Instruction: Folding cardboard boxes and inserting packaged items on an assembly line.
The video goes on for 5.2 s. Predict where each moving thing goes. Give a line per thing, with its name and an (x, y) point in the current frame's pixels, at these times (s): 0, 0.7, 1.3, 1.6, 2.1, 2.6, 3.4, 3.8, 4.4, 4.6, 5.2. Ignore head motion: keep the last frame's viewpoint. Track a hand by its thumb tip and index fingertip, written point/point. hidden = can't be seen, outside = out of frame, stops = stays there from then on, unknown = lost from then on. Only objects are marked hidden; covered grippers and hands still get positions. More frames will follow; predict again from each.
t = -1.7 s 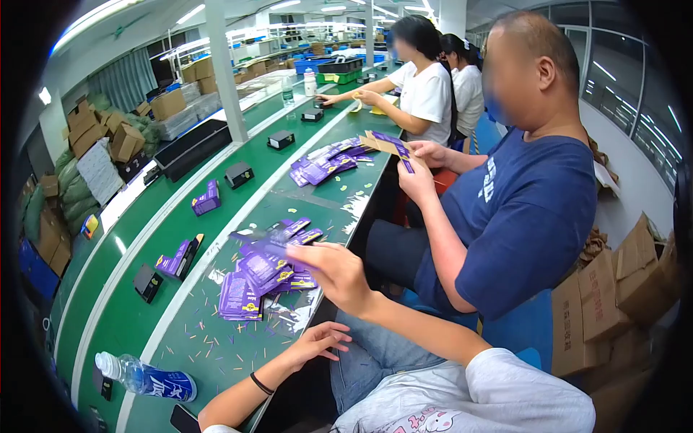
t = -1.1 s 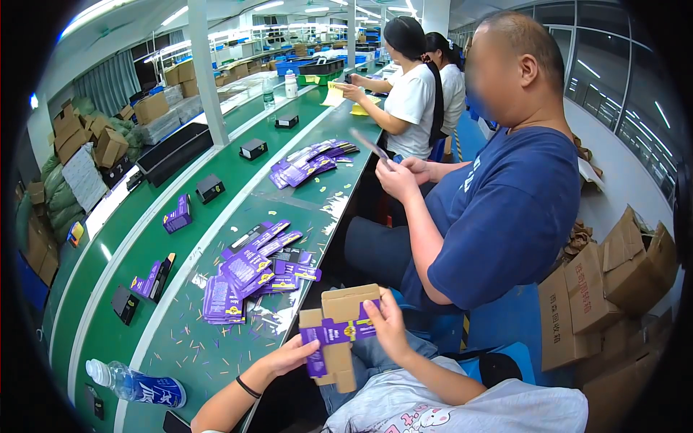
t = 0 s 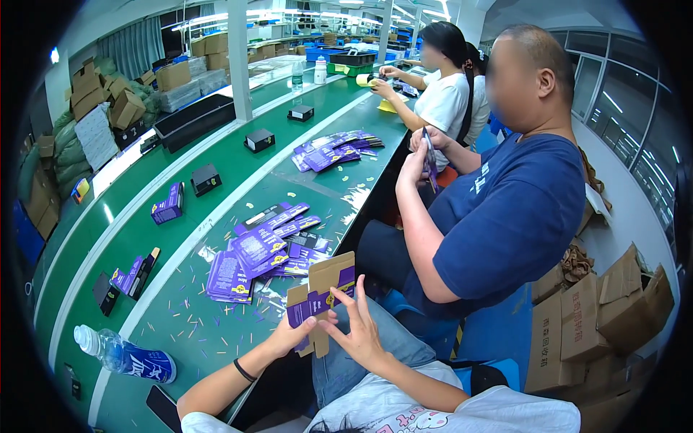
purple cardboard product box: (321, 300) (321, 305) (329, 311) (328, 311) (339, 335) (346, 341) (346, 335) (342, 329) (347, 333) stops
left hand: (318, 319)/(327, 301) (316, 323)/(302, 287) (325, 332)/(311, 291) (319, 316)/(320, 303) (331, 330)/(331, 320) (340, 341)/(339, 323) (333, 327)/(336, 298) (329, 321)/(332, 296) (335, 322)/(344, 315) (331, 318)/(339, 316) (329, 317)/(335, 296)
right hand: (322, 323)/(336, 291) (328, 332)/(353, 308) (340, 332)/(342, 311) (348, 323)/(348, 300) (365, 328)/(348, 320) (364, 336)/(354, 317) (370, 317)/(365, 294) unknown

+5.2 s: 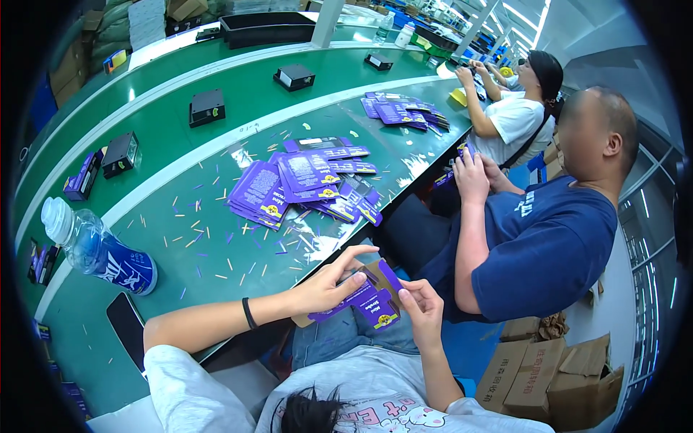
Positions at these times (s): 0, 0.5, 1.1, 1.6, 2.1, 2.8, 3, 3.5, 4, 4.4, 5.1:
purple cardboard product box: (368, 297) (363, 299) (362, 293) (365, 290) (363, 285) (368, 284) (369, 282) (373, 286) (371, 286) (375, 294) (292, 83)
left hand: (365, 272)/(375, 251) (361, 269)/(378, 263) (358, 263)/(364, 266) (361, 266)/(367, 263) (362, 260)/(366, 264) (367, 281)/(371, 275) (367, 282)/(371, 274) (374, 296)/(377, 280) (374, 297)/(376, 280) (365, 297)/(375, 278) (373, 291)/(367, 239)
right hand: (396, 297)/(389, 286) (392, 304)/(385, 289) (374, 307)/(381, 277) (396, 297)/(401, 285) (380, 296)/(390, 278) (378, 296)/(380, 292) (379, 296)/(382, 290) (374, 303)/(378, 280) (377, 301)/(380, 293) (377, 302)/(382, 278) (372, 198)/(424, 146)

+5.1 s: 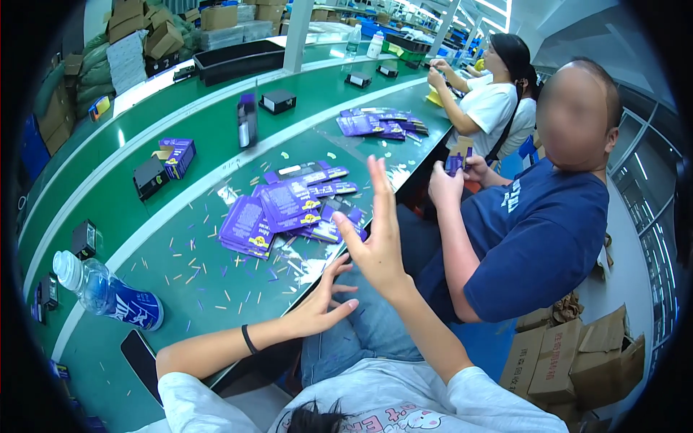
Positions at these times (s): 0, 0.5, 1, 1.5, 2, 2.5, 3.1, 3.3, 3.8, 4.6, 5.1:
purple cardboard product box: (247, 121) (247, 121) (178, 163) (167, 165) (62, 306) stops
purple cardboard product box: (290, 206) (290, 206) (290, 206) (290, 206) (282, 215) (355, 176) (347, 280) (346, 282) (356, 282) (351, 288) (351, 315)
left hand: (356, 308)/(345, 259) (354, 308)/(343, 264) (345, 315)/(347, 283) (345, 310)/(349, 273) (342, 311)/(342, 271) (340, 297)/(336, 261) (346, 309)/(358, 286) (343, 315)/(351, 288) (350, 318)/(342, 269) (339, 289)/(339, 281) (349, 301)/(350, 294)
right hand: (337, 220)/(379, 163) (268, 235)/(254, 217) (205, 171)/(202, 159) (184, 188)/(178, 170) (297, 253)/(288, 212) (393, 204)/(396, 183) (370, 284)/(378, 263) (352, 298)/(364, 271) (354, 303)/(378, 285) (375, 298)/(371, 274) (390, 314)/(370, 295)

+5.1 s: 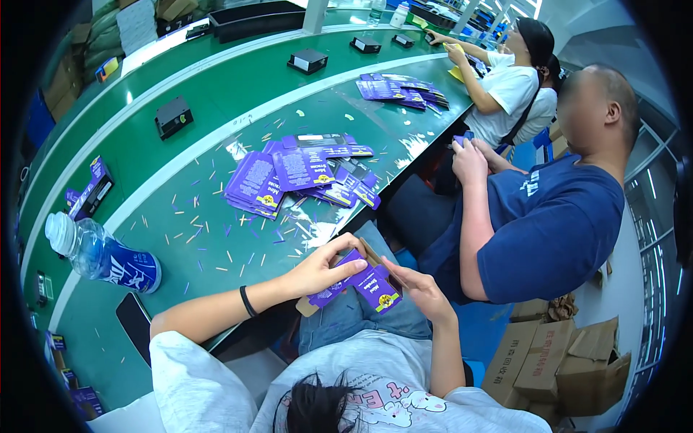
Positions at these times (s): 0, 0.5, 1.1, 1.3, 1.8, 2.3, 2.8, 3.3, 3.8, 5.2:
purple cardboard product box: (363, 279) (358, 280) (349, 274) (343, 271) (339, 274) (344, 280) (345, 282) (345, 281) (340, 284) (224, 78)
left hand: (362, 264)/(363, 258) (363, 271)/(371, 243) (357, 251)/(366, 240) (353, 245)/(360, 238) (359, 262)/(362, 252) (363, 266)/(366, 259) (364, 267)/(366, 261) (368, 273)/(371, 261) (371, 283)/(376, 240) (364, 271)/(363, 229)
right hand: (404, 282)/(384, 260) (392, 273)/(388, 259) (372, 286)/(376, 262) (375, 282)/(384, 261) (369, 276)/(377, 252) (379, 276)/(378, 267) (379, 278)/(379, 272) (377, 282)/(386, 258) (386, 280)/(394, 255) (304, 198)/(294, 157)

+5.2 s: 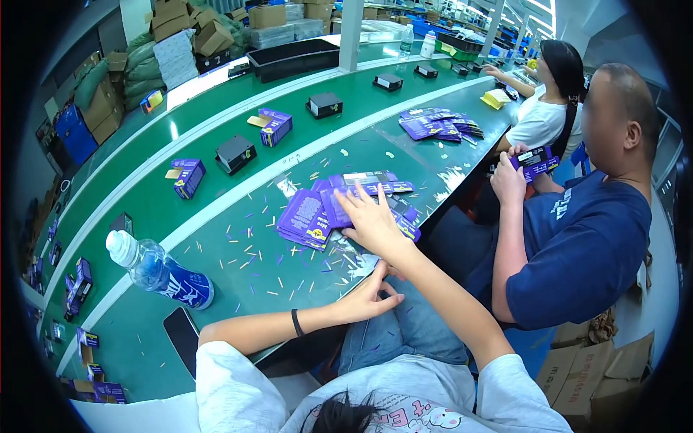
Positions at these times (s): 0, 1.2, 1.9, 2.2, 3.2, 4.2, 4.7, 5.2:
purple cardboard product box: (346, 206) (412, 263) (431, 262) (432, 268) (431, 276) stops
left hand: (402, 297)/(402, 258) (413, 287)/(418, 268) (425, 287)/(416, 245) (424, 289)/(421, 264) (434, 281)/(433, 237) (425, 267)/(431, 254) (428, 269)/(427, 253) (433, 287)/(436, 249)
right hand: (347, 230)/(338, 193) (410, 281)/(429, 254) (429, 292)/(449, 258) (457, 275)/(457, 254) (450, 280)/(445, 268) (455, 273)/(439, 268) stops

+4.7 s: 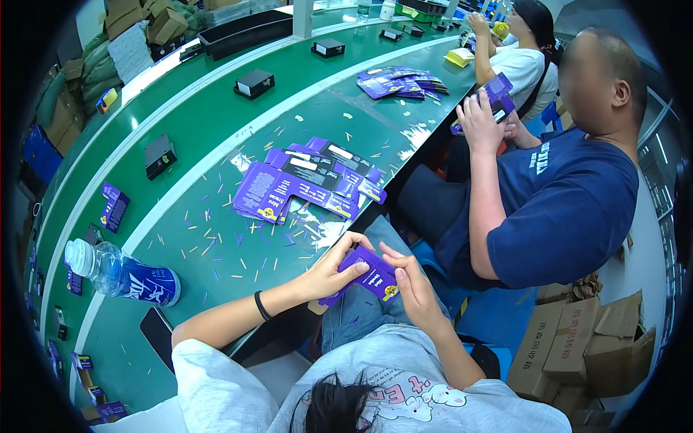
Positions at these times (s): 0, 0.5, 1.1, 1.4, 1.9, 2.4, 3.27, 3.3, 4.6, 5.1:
left hand: (368, 265)/(370, 244) (375, 283)/(379, 241) (360, 289)/(376, 254) (363, 290)/(376, 253) (364, 283)/(372, 247) (362, 283)/(371, 253) unknown
right hand: (396, 269)/(384, 262) (398, 266)/(389, 259) (395, 275)/(387, 267) (409, 273)/(404, 269) (415, 267)/(415, 264) (410, 269)/(409, 263) (398, 276)/(397, 264) (400, 276)/(398, 265) (384, 294)/(383, 279) (370, 294)/(373, 281)

